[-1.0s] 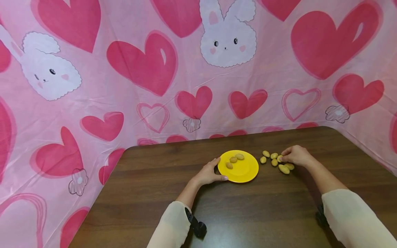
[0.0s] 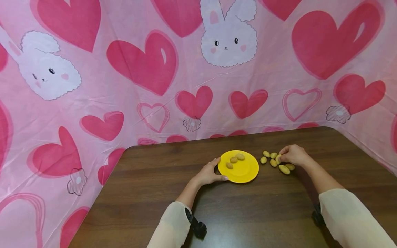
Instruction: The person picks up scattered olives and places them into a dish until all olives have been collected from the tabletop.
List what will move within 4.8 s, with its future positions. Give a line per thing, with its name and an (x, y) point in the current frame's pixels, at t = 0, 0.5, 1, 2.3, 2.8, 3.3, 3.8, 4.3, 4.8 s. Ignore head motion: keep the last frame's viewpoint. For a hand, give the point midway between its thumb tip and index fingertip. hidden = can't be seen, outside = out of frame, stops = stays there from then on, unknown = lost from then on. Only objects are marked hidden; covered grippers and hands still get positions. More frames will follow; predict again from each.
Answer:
yellow-green olive: (279, 159) (279, 159) (278, 155) (267, 152) (258, 154) (251, 156) (243, 158) (237, 162) (237, 163)
right hand: (281, 160) (281, 160) (281, 155) (269, 152) (260, 153) (251, 156) (245, 158) (240, 161) (240, 164)

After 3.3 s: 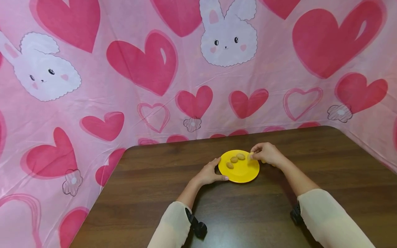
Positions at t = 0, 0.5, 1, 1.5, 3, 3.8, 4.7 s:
yellow-green olive: (251, 156) (244, 158) (237, 162) stops
right hand: (252, 156) (246, 158) (241, 161) (241, 164) (243, 162) (248, 157) (260, 153)

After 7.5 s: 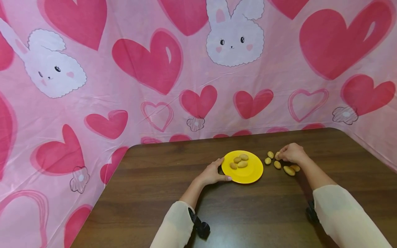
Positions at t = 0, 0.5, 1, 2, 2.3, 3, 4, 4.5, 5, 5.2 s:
yellow-green olive: (277, 156) (276, 153) (273, 152) (261, 154) (256, 155) (252, 160) stops
right hand: (280, 158) (278, 155) (275, 154) (262, 155) (257, 156) (253, 161) stops

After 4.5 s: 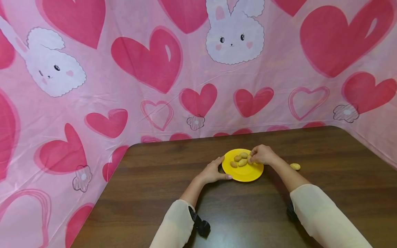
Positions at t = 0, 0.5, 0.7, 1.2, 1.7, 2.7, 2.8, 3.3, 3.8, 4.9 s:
right hand: (251, 162) (251, 161) (251, 161) (256, 154) (264, 149) (273, 147) (273, 147) (274, 152) stops

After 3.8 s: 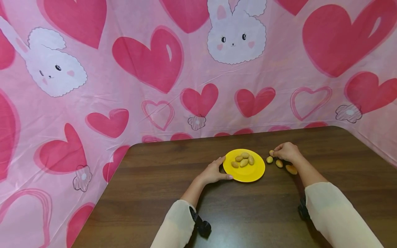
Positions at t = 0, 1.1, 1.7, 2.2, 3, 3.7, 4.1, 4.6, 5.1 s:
yellow-green olive: (272, 153) (272, 152) (270, 150) (266, 149) (255, 150) (250, 153) (245, 156) (240, 162) (239, 169)
right hand: (275, 155) (275, 154) (272, 151) (268, 150) (258, 152) (252, 154) (248, 156) (243, 163) (240, 170)

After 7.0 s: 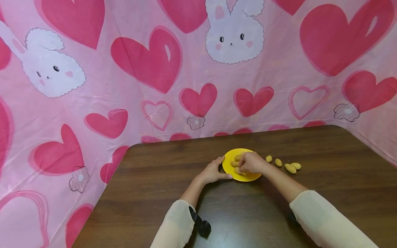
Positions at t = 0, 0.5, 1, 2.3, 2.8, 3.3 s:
right hand: (239, 172) (242, 168) (247, 164) (269, 154) (271, 155) (271, 158)

